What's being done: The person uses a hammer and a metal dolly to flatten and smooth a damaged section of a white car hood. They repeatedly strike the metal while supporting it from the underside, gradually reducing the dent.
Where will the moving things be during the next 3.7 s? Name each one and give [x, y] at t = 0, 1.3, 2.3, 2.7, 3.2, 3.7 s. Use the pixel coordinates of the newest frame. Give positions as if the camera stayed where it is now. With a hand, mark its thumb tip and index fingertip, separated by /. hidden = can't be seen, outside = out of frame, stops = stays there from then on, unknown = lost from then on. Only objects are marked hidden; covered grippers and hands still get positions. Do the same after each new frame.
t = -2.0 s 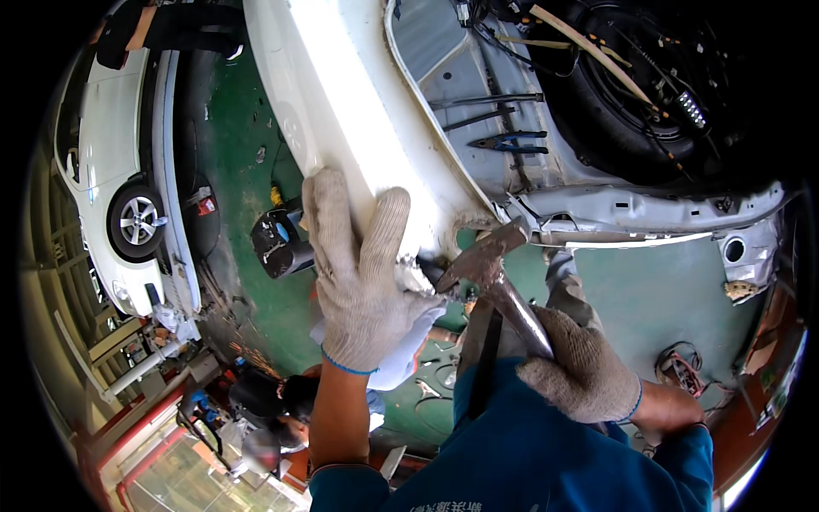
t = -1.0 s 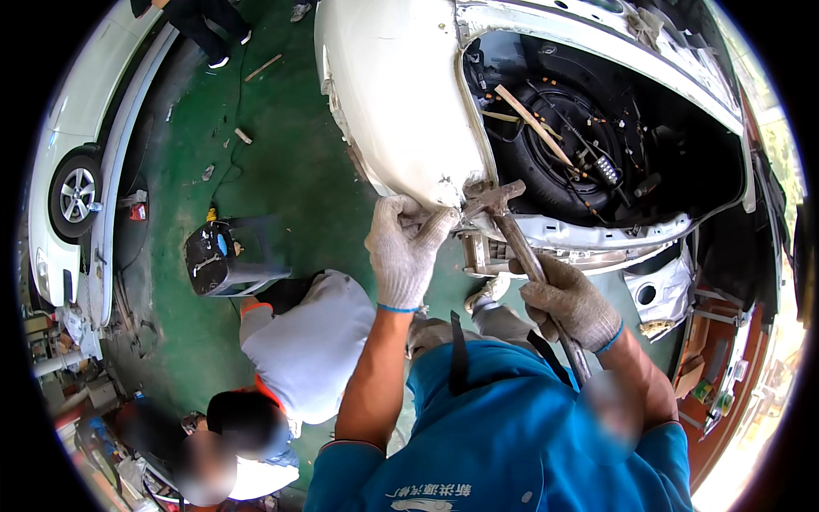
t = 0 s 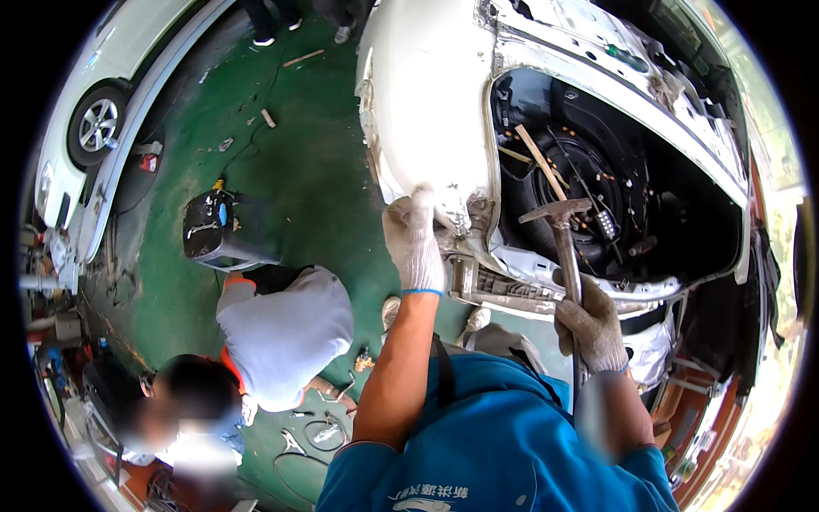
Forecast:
metal body hammer: [568, 266] [514, 185] [520, 177] [530, 167] [536, 163] [522, 174]
left hand: [424, 192]/[424, 201] [462, 208]/[404, 196] [472, 207]/[403, 198] [461, 208]/[407, 197] stops
right hand: [562, 304]/[556, 279] [512, 201]/[502, 182] [515, 196]/[504, 179] [505, 204]/[502, 183] [508, 196]/[503, 178] [521, 198]/[502, 190]

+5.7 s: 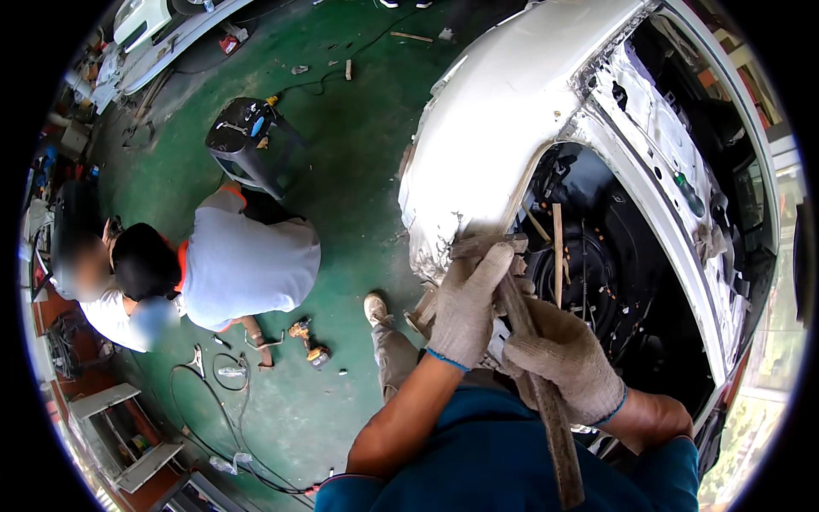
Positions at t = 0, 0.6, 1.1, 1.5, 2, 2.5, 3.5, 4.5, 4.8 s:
metal body hammer: [522, 330] [531, 326] [499, 261] [508, 255] [520, 255] [550, 259] [541, 260] [532, 251] [525, 251]
left hand: [496, 246]/[507, 246] [472, 238]/[496, 246] [471, 234]/[500, 239] [468, 223]/[502, 218] [479, 219]/[492, 216] [494, 216]/[502, 213] [485, 215]/[495, 211] [481, 218]/[496, 211] [483, 224]/[496, 217]
right hand: [513, 341]/[495, 323] [556, 353]/[515, 306] [455, 466]/[465, 347] [595, 467]/[607, 391] [637, 485]/[644, 391] [747, 335]/[729, 275] [692, 453]/[701, 413] [668, 475]/[673, 455] [652, 474]/[663, 458]

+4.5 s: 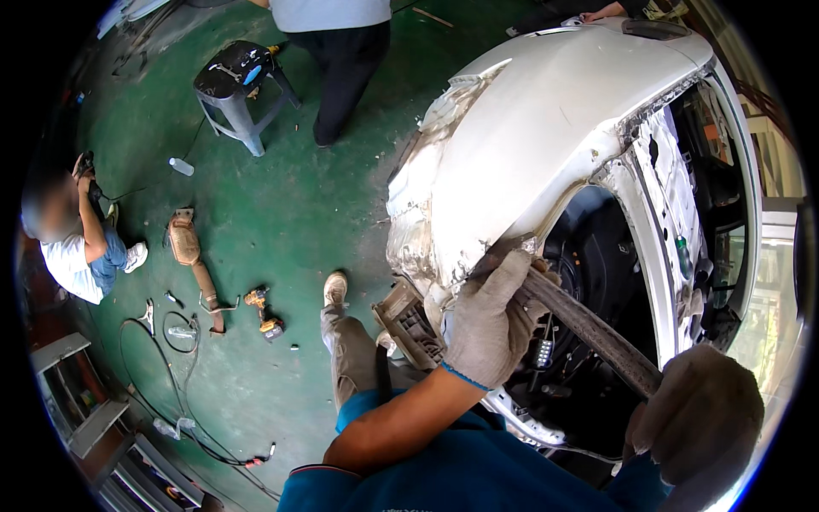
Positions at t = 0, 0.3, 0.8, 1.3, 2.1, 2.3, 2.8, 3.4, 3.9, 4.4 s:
right hand: outside/[666, 511] outside [670, 502]/[682, 496] [665, 510]/outside [673, 487]/[676, 497] [676, 484]/[676, 489] [671, 494]/[668, 499] [657, 480]/[669, 491] [662, 468]/[675, 478] [650, 510]/[661, 508]

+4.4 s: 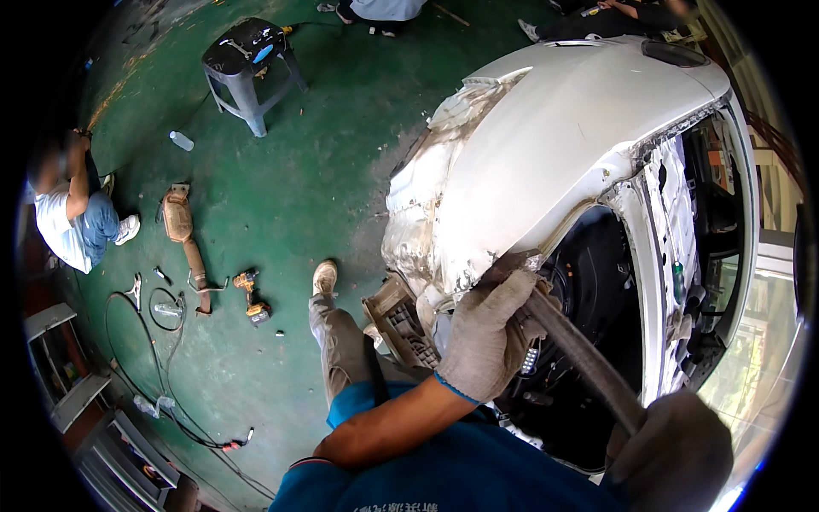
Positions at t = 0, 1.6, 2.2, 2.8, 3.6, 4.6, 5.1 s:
metal body hammer: [573, 346] [535, 395] [451, 385] [410, 329] [411, 328] [420, 361] [388, 326]
left hand: [527, 276]/[532, 269] [508, 344]/[545, 306] [441, 265]/[488, 193] [522, 236]/[552, 205] [517, 261]/[518, 248] [508, 240]/[514, 237] [500, 233]/[511, 235]
right hand: outside [523, 397]/[531, 379] [451, 380]/[444, 362] [394, 341]/[420, 322] [388, 338]/[412, 322] [399, 356]/[422, 337] [372, 311]/[393, 299]

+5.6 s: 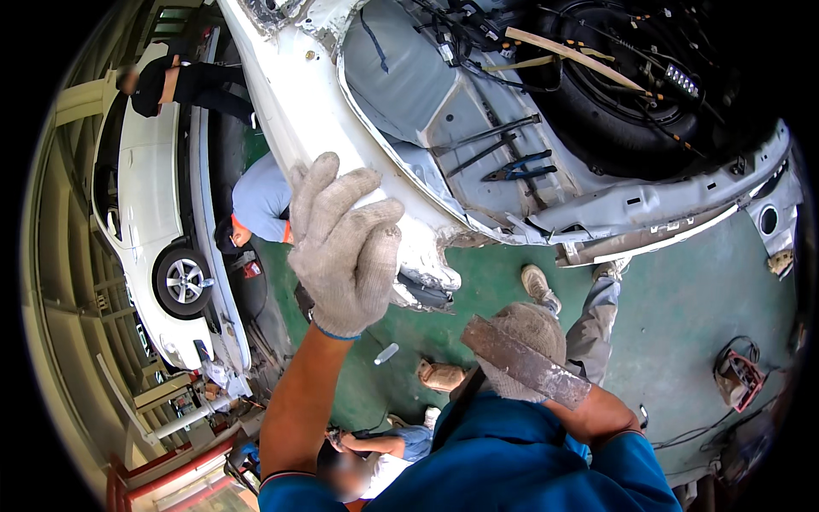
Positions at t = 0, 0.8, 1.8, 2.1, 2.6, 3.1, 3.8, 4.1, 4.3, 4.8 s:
metal body hammer: [525, 358] [564, 307] [495, 324] [491, 318] [501, 308] [519, 307] [559, 273] [621, 257] [633, 193] [610, 153]
left hand: [382, 231]/[390, 210] [385, 234]/[393, 214] [386, 230]/[390, 212] [371, 223]/[379, 192] [351, 229]/[353, 177] [358, 236]/[340, 166] [316, 207]/[320, 150] [325, 208]/[320, 152] [326, 206]/[322, 151] [324, 228]/[318, 171]
right hand: [457, 352]/[458, 330] [523, 338]/[511, 287] [475, 340]/[472, 306] [467, 340]/[471, 308] [476, 327]/[480, 285] [509, 307]/[501, 271] [542, 267]/[540, 262] [602, 220]/[601, 216] [607, 147]/[607, 153] [588, 120]/[594, 109]

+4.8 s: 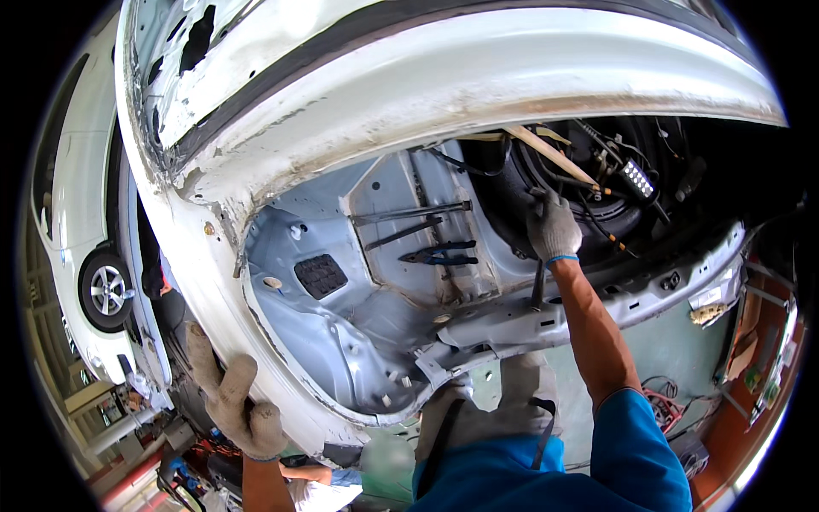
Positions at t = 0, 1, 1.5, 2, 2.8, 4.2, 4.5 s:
metal body hammer: [541, 243] [521, 239] stops
long metal spoon dolly bar: [412, 212] [534, 209] [388, 274] [326, 288] [302, 343] hidden hidden
left hand: [256, 409]/[240, 351] [260, 399]/[245, 340] [265, 388]/[244, 338] [260, 400]/[238, 337] [250, 398]/[229, 332] [247, 227]/[240, 217] [224, 217]/[216, 202]
right hand: [527, 212]/[537, 198] [549, 167]/[531, 170] [381, 236]/[358, 258] [266, 264]/[280, 278] [230, 316]/[218, 339] [228, 339]/[216, 338] [236, 364]/[204, 331]

